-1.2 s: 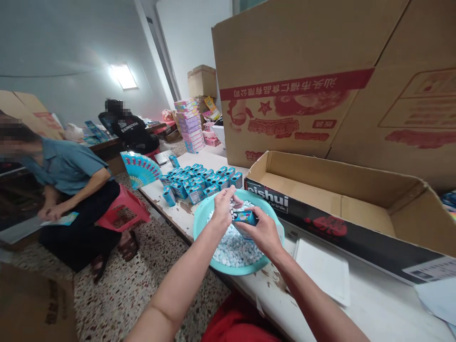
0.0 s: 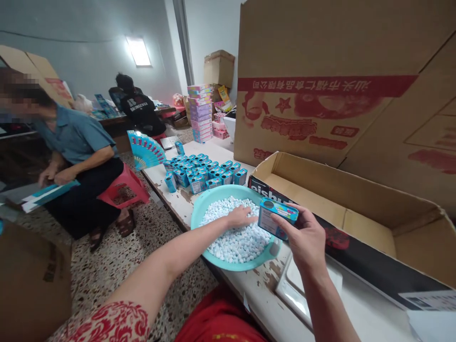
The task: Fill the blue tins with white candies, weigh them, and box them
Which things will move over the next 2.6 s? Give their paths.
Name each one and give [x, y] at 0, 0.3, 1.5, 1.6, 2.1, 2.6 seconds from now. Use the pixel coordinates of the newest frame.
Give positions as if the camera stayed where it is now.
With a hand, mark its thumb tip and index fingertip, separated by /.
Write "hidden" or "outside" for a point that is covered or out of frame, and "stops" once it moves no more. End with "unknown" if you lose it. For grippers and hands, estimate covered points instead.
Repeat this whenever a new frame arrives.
blue candy tin: [276, 219] [263, 217] [240, 215] [242, 212] stops
right hand: [275, 215]/[286, 206] [260, 213]/[271, 206] [234, 214]/[240, 207] [235, 213]/[242, 206] stops

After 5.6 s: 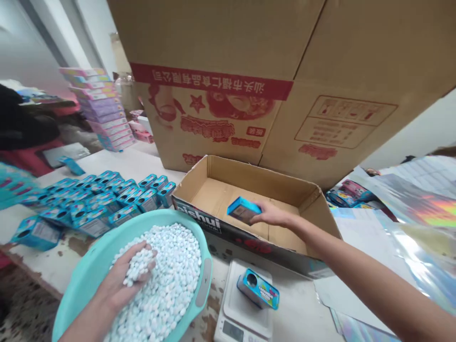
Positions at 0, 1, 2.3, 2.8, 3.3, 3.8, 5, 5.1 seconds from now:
blue candy tin: [244, 211] [231, 226] [147, 267] [148, 267] [151, 268] [151, 262] [175, 259] [178, 260]
handful of white candies: [140, 265] [124, 282] [121, 253] [124, 256] [133, 260] [127, 260] hidden hidden
left hand: [146, 246]/[145, 247] [130, 261]/[130, 263] [116, 218]/[125, 226] [127, 224]/[130, 227] [131, 222]/[137, 225] [131, 228]/[136, 227] [175, 264]/[168, 256] [172, 270]/[165, 264]
right hand: [248, 224]/[243, 215] [232, 226]/[241, 213] [131, 277]/[145, 256] [136, 275]/[148, 257] [139, 277]/[146, 258] [143, 273]/[150, 256] [168, 262]/[182, 239] [168, 261]/[181, 239]

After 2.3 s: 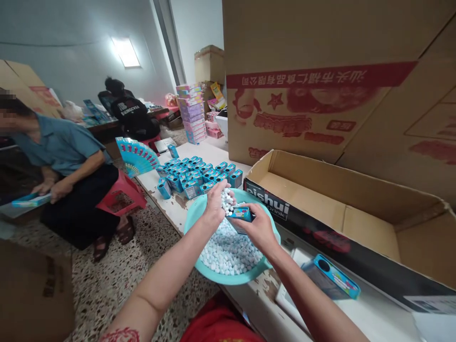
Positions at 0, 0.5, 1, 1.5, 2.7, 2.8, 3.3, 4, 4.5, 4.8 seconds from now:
blue candy tin: [240, 216] [242, 216] [244, 218] [244, 214] [271, 214] [272, 216] [252, 219] [247, 217] stops
handful of white candies: [228, 200] [231, 202] [236, 207] [233, 205] hidden hidden [223, 207] [230, 202] [235, 205] [233, 203]
left hand: [229, 177]/[228, 186] [237, 182]/[232, 187] [239, 182]/[235, 187] [239, 185]/[235, 188] [250, 226]/[243, 219] [248, 229]/[242, 223] [232, 193]/[228, 197] [237, 185]/[231, 187] [237, 180]/[230, 189] [239, 181]/[233, 190]
right hand: [232, 217]/[237, 209] [234, 218]/[240, 210] [234, 221]/[238, 211] [236, 219]/[240, 210] [263, 213]/[267, 204] [261, 213]/[266, 204] [243, 219]/[250, 213] [234, 221]/[241, 211] stops

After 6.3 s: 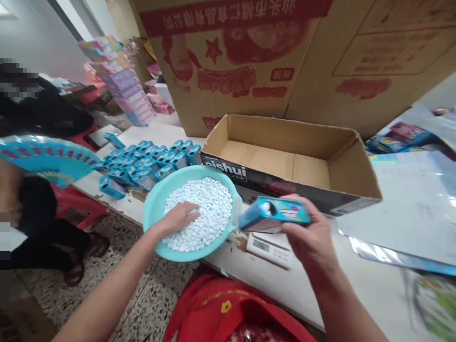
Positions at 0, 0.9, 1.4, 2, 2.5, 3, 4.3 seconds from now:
blue candy tin: [283, 220] [283, 220] [282, 202] [208, 199] [261, 210] [285, 219] [285, 219]
blue candy tin: [279, 214] [331, 244] [345, 250] stops
left hand: [200, 212]/[201, 209] [186, 185]/[186, 185] [189, 186]/[191, 191] [195, 162]/[189, 168] [199, 202]/[196, 194] [205, 213]/[203, 206] [255, 196]/[257, 195]
right hand: [273, 221]/[280, 202] [313, 235]/[338, 226] [272, 205]/[283, 196] [202, 205]/[208, 197] [254, 213]/[262, 202] [300, 224]/[318, 210] [332, 259]/[404, 268]

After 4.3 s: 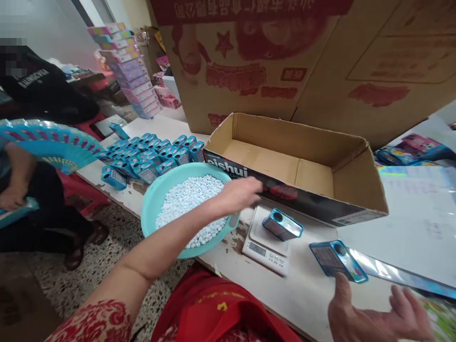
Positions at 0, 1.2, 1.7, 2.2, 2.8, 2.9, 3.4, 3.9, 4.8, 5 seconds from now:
blue candy tin: [282, 225] [287, 229] [122, 166] [144, 178] stops
blue candy tin: [338, 261] [341, 263] [299, 233] [282, 223] [282, 223] [282, 223] [281, 222] [216, 205] [280, 227] [280, 227]
left hand: [255, 199]/[257, 198] [277, 233]/[286, 222] [132, 164]/[113, 159] [148, 180]/[134, 183] [206, 213]/[200, 215] [204, 207]/[195, 211] [187, 185]/[186, 194] [194, 160]/[197, 178] [185, 175]/[188, 180] [174, 178]/[180, 182]
right hand: [329, 270]/[404, 287] [334, 263]/[378, 269] [300, 237]/[310, 231] [303, 234]/[312, 221] [320, 244]/[324, 241] [319, 244]/[320, 241] [278, 223]/[287, 215] [211, 210]/[216, 198] [280, 229]/[286, 221] [292, 233]/[304, 219]

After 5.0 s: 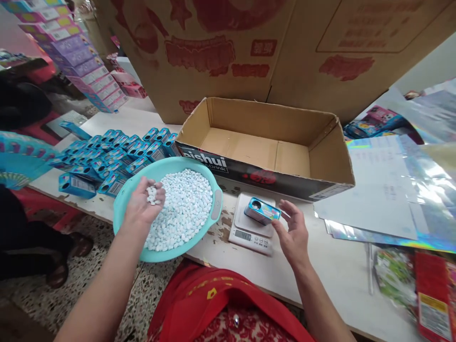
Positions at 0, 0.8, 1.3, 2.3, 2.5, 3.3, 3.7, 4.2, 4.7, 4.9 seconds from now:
blue candy tin: [262, 212] [263, 211] [263, 211] [228, 191] [203, 183] [251, 189] [265, 212] stops
left hand: [145, 179]/[150, 183] [162, 188]/[165, 193] [207, 173]/[211, 187] [176, 174]/[195, 173] [172, 176]/[183, 172] [184, 183]/[185, 177] [181, 208]/[180, 201] [183, 214]/[183, 209] [185, 216]/[186, 211] [184, 214]/[187, 208]
right hand: [272, 217]/[283, 202] [298, 221]/[294, 215] [291, 220]/[286, 215] [227, 194]/[224, 183] [204, 184]/[198, 178] [247, 197]/[255, 185] [265, 218]/[272, 208] [305, 219]/[299, 215] [301, 219]/[294, 217] [279, 222]/[285, 209]

